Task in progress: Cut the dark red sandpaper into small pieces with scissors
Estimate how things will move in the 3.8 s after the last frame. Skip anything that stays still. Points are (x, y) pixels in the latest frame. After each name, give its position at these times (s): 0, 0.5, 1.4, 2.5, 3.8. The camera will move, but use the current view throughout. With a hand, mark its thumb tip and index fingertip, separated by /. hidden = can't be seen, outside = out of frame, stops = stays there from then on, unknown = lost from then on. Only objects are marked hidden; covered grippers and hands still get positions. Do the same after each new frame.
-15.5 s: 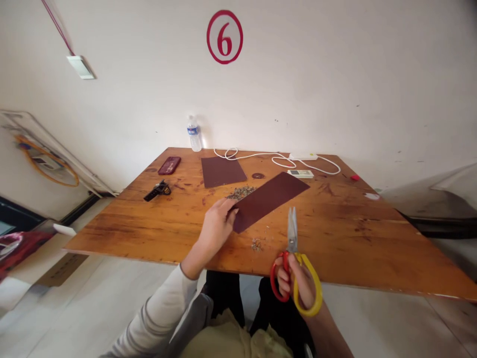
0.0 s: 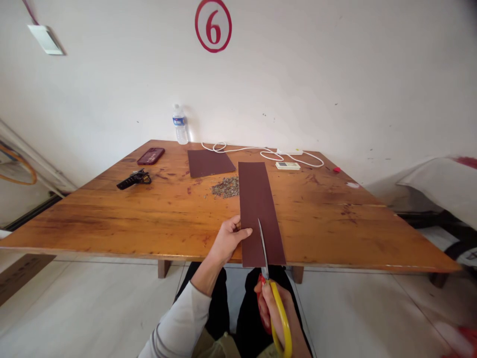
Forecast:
scissors with red and yellow handles: (268, 279) (267, 279) (270, 272) (269, 281) (273, 269)
long dark red sandpaper piece: (259, 212) (255, 211) (261, 216) (252, 222) (253, 216)
left hand: (257, 231)/(258, 220) (255, 228)/(254, 215) (259, 235)/(259, 219) (248, 219)/(247, 216) (246, 217)/(249, 212)
right hand: (264, 281)/(254, 293) (259, 295)/(256, 284) (260, 279)/(256, 269) (274, 285)/(255, 298) (283, 270)/(263, 292)

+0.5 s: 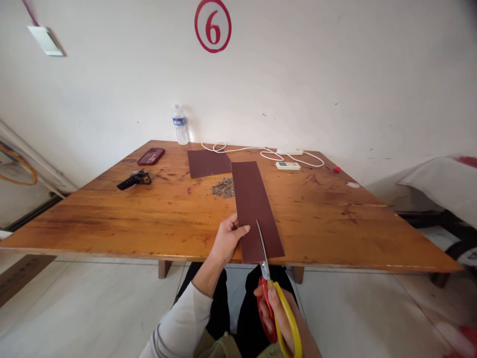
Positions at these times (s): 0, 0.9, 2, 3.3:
scissors with red and yellow handles: (268, 279) (270, 272) (269, 282) (273, 270)
long dark red sandpaper piece: (255, 211) (261, 217) (252, 222) (253, 216)
left hand: (255, 228)/(254, 216) (259, 235)/(259, 219) (248, 219)/(247, 216) (246, 217)/(249, 212)
right hand: (259, 295)/(256, 284) (260, 279)/(256, 270) (274, 285)/(255, 299) (283, 270)/(263, 293)

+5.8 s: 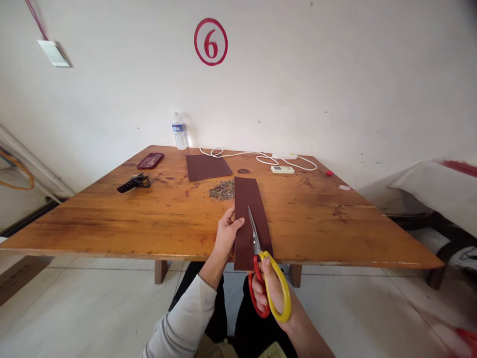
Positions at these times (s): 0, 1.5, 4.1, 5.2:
long dark red sandpaper piece: (250, 221) (251, 229) (256, 242) (254, 225)
left hand: (248, 219)/(245, 207) (246, 213)/(241, 215) (250, 214)/(244, 215) (253, 201)/(247, 201)
right hand: (265, 254)/(257, 279) (262, 251)/(262, 290) unknown

